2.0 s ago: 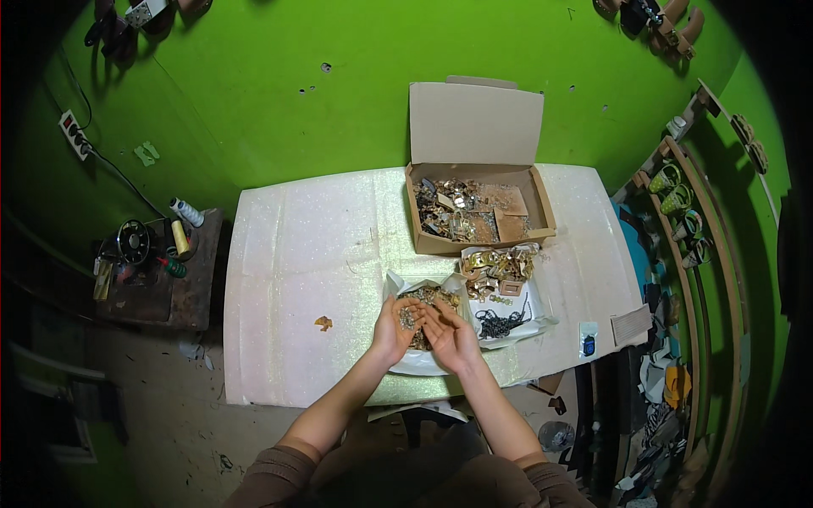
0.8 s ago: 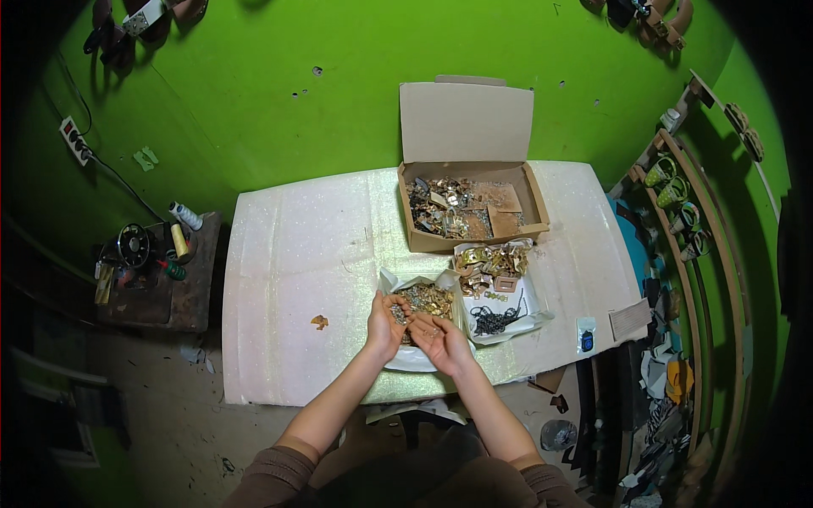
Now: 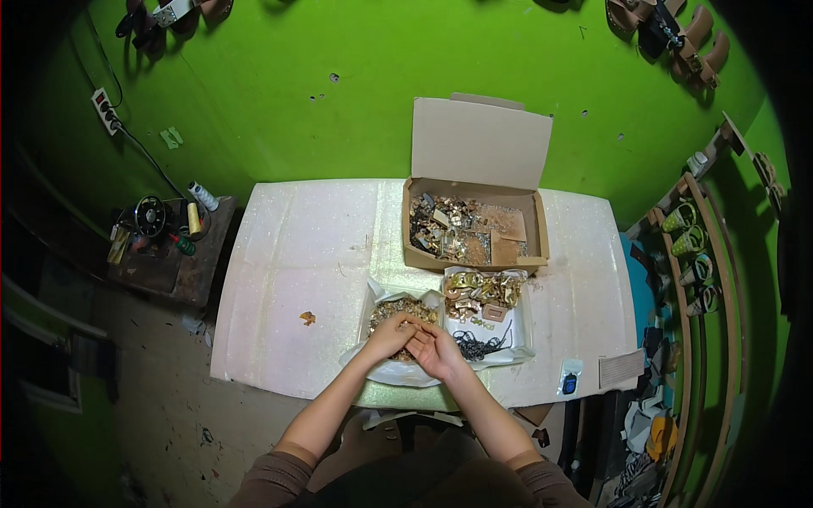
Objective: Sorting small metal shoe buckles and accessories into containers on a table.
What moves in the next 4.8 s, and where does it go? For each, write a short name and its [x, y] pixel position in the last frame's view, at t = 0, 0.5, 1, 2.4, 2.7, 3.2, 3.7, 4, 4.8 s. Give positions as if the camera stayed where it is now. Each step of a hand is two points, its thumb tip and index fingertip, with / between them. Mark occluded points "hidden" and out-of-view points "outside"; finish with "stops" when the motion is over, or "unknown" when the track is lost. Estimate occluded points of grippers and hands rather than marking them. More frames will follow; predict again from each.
left hand: [411, 327]/[416, 325] [406, 326]/[418, 317] [401, 323]/[410, 316] [383, 316]/[398, 316] [384, 313]/[400, 315] [390, 314]/[410, 320] [389, 316]/[404, 308] [395, 311]/[405, 299] [466, 243]/[468, 237]
right hand: [424, 325]/[412, 322] [424, 322]/[415, 324] [419, 320]/[410, 318] [426, 328]/[421, 309] [423, 334]/[419, 316] [422, 329]/[418, 320] [414, 341]/[411, 325] [418, 340]/[433, 308] [512, 252]/[502, 245]

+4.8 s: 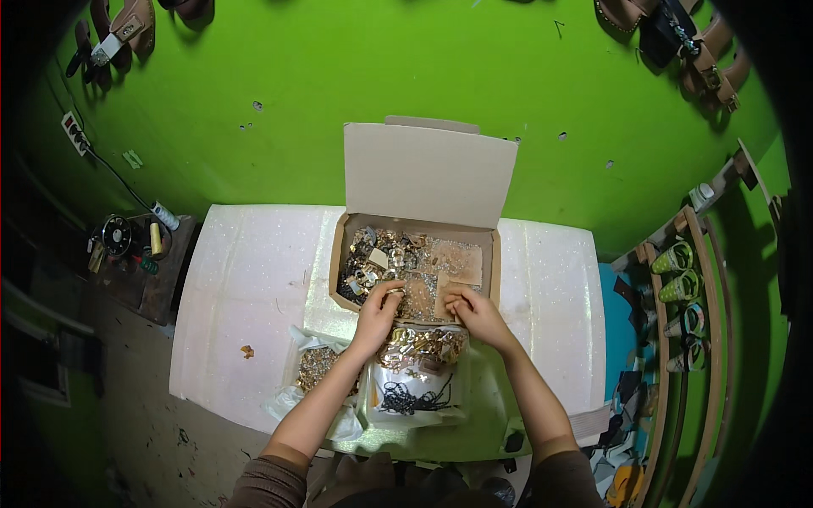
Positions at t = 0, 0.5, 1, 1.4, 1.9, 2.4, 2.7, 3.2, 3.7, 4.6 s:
left hand: [397, 294]/[402, 284] [411, 281]/[414, 272] [410, 283]/[411, 275] [408, 282]/[409, 274] [403, 283]/[406, 276] [395, 283]/[399, 277] [393, 281]/[396, 275] [391, 278]/[397, 273] [388, 280]/[406, 268] [394, 264]/[407, 253]
right hand: [455, 304]/[446, 293] [433, 306]/[424, 301] [438, 309]/[434, 307] [444, 320]/[445, 321] [441, 317]/[434, 317] [417, 314]/[410, 299] [414, 326]/[406, 308] [414, 316]/[410, 310] [415, 283]/[411, 281] [442, 257]/[431, 254]

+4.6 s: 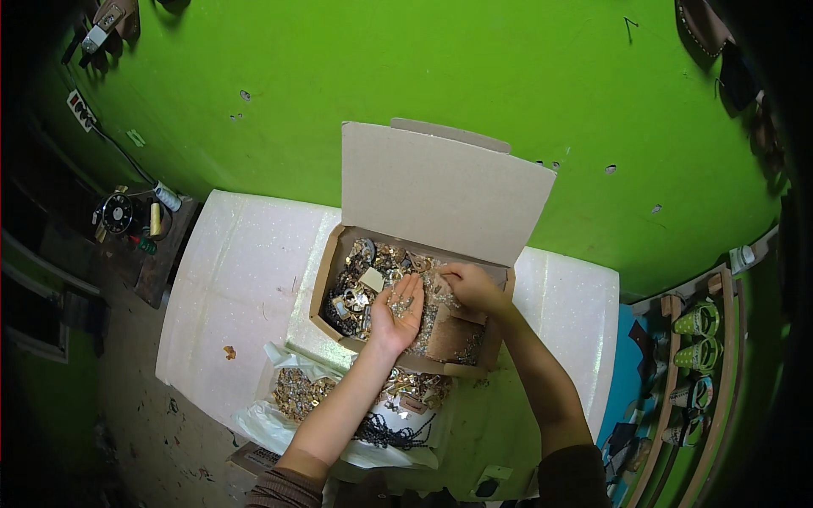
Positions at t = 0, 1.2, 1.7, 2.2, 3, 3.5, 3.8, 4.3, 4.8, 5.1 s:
handful of small gold and silver buckles: [400, 306] [389, 308] [403, 310] [393, 314] [371, 306] [374, 314] [372, 312] [405, 318] [407, 325] [382, 352]
left hand: [392, 287]/[408, 276] [381, 289]/[397, 279] [396, 291]/[406, 289] [387, 290]/[402, 281] [370, 283]/[390, 278] [370, 289]/[390, 285] [368, 287]/[389, 284] [401, 295]/[419, 294] [409, 303]/[424, 300] [379, 332]/[398, 324]
right hand: [446, 287]/[436, 281] [437, 287]/[434, 273] [418, 294]/[410, 290] [439, 304]/[430, 296] [416, 338]/[411, 327] [402, 352]/[403, 342] [407, 347]/[409, 341] [404, 321]/[403, 313] [414, 327]/[407, 315] [391, 353]/[378, 340]

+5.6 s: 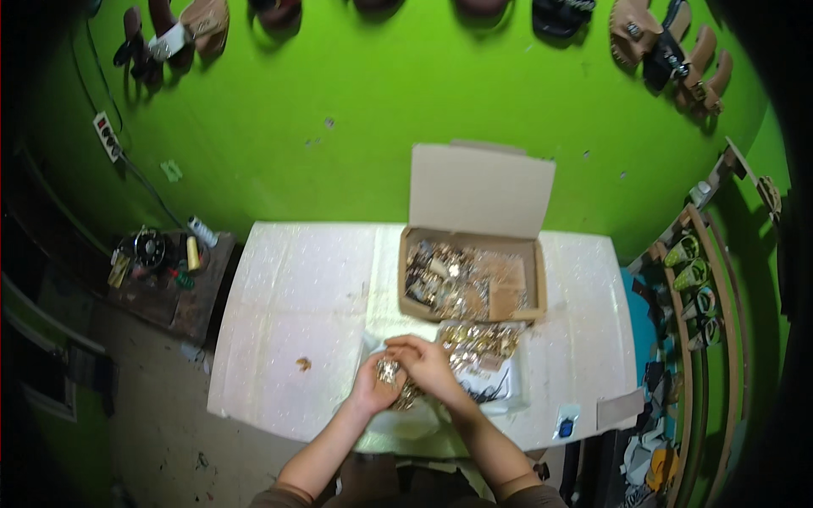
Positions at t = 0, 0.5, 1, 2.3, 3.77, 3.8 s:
handful of small gold and silver buckles: [387, 371] [372, 381] [377, 377] [436, 376] [393, 375] [392, 375]
left hand: [383, 351]/[396, 349] [368, 363]/[389, 350] [373, 362]/[390, 348] [428, 362]/[438, 349] [391, 360]/[408, 347] [390, 360]/[408, 347]
right hand: [404, 351]/[390, 345] [388, 386]/[391, 378] [396, 390]/[398, 382] [508, 354]/[503, 346] [413, 377]/[412, 370] [410, 379]/[409, 371]

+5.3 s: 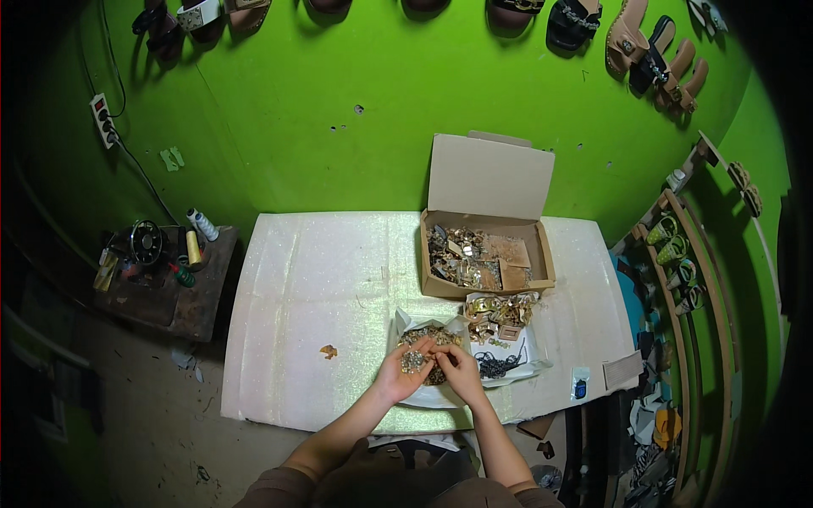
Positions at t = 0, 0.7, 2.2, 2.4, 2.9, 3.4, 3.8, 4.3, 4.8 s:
handful of small gold and silver buckles: [413, 362] [430, 347] [435, 362] hidden hidden hidden hidden hidden hidden
left hand: [408, 346]/[426, 337] [421, 324]/[432, 332] [418, 353]/[427, 350] [412, 347]/[423, 344] [421, 361]/[427, 354] [424, 363]/[434, 358] [418, 361]/[429, 353] [431, 360]/[435, 349] [470, 382]/[454, 373]
right hand: [438, 355]/[435, 351] [442, 338]/[432, 333] [449, 350]/[438, 346] [452, 348]/[445, 336] [435, 360]/[431, 350] [437, 366]/[433, 353] [449, 371]/[445, 358] [457, 356]/[457, 348] [466, 325]/[467, 322]

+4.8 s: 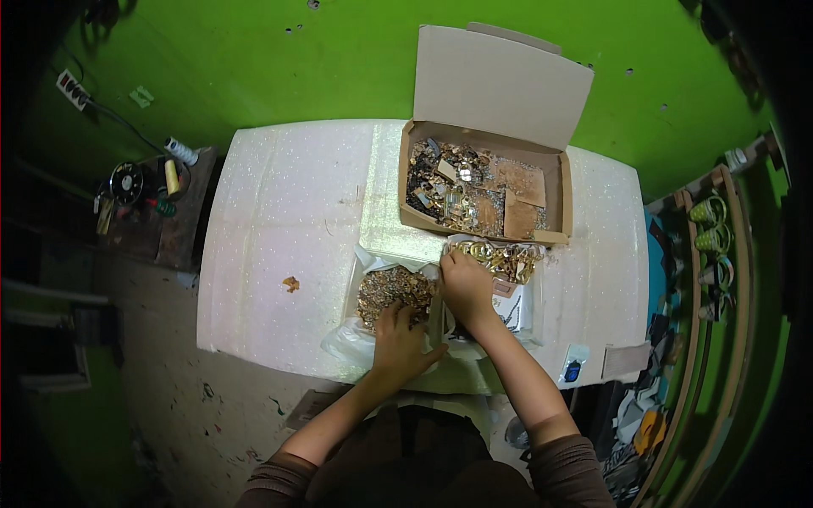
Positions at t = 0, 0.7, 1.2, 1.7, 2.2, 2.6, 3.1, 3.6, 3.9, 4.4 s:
left hand: [441, 343]/[425, 328] [413, 345]/[408, 344] [430, 339]/[424, 334] [434, 296]/[433, 283] [410, 300]/[405, 297] [356, 309]/[355, 308] [349, 296]/[351, 292] [357, 303]/[362, 299] [385, 317]/[389, 310] [420, 359]/[421, 340]
right hand: [448, 272]/[450, 268] [438, 266]/[443, 266] [446, 265]/[452, 262] [449, 303]/[452, 298] [447, 304]/[450, 300] [405, 320]/[408, 317] [361, 317]/[368, 318] [377, 320]/[378, 308] [412, 316]/[411, 302] [467, 319]/[463, 312]

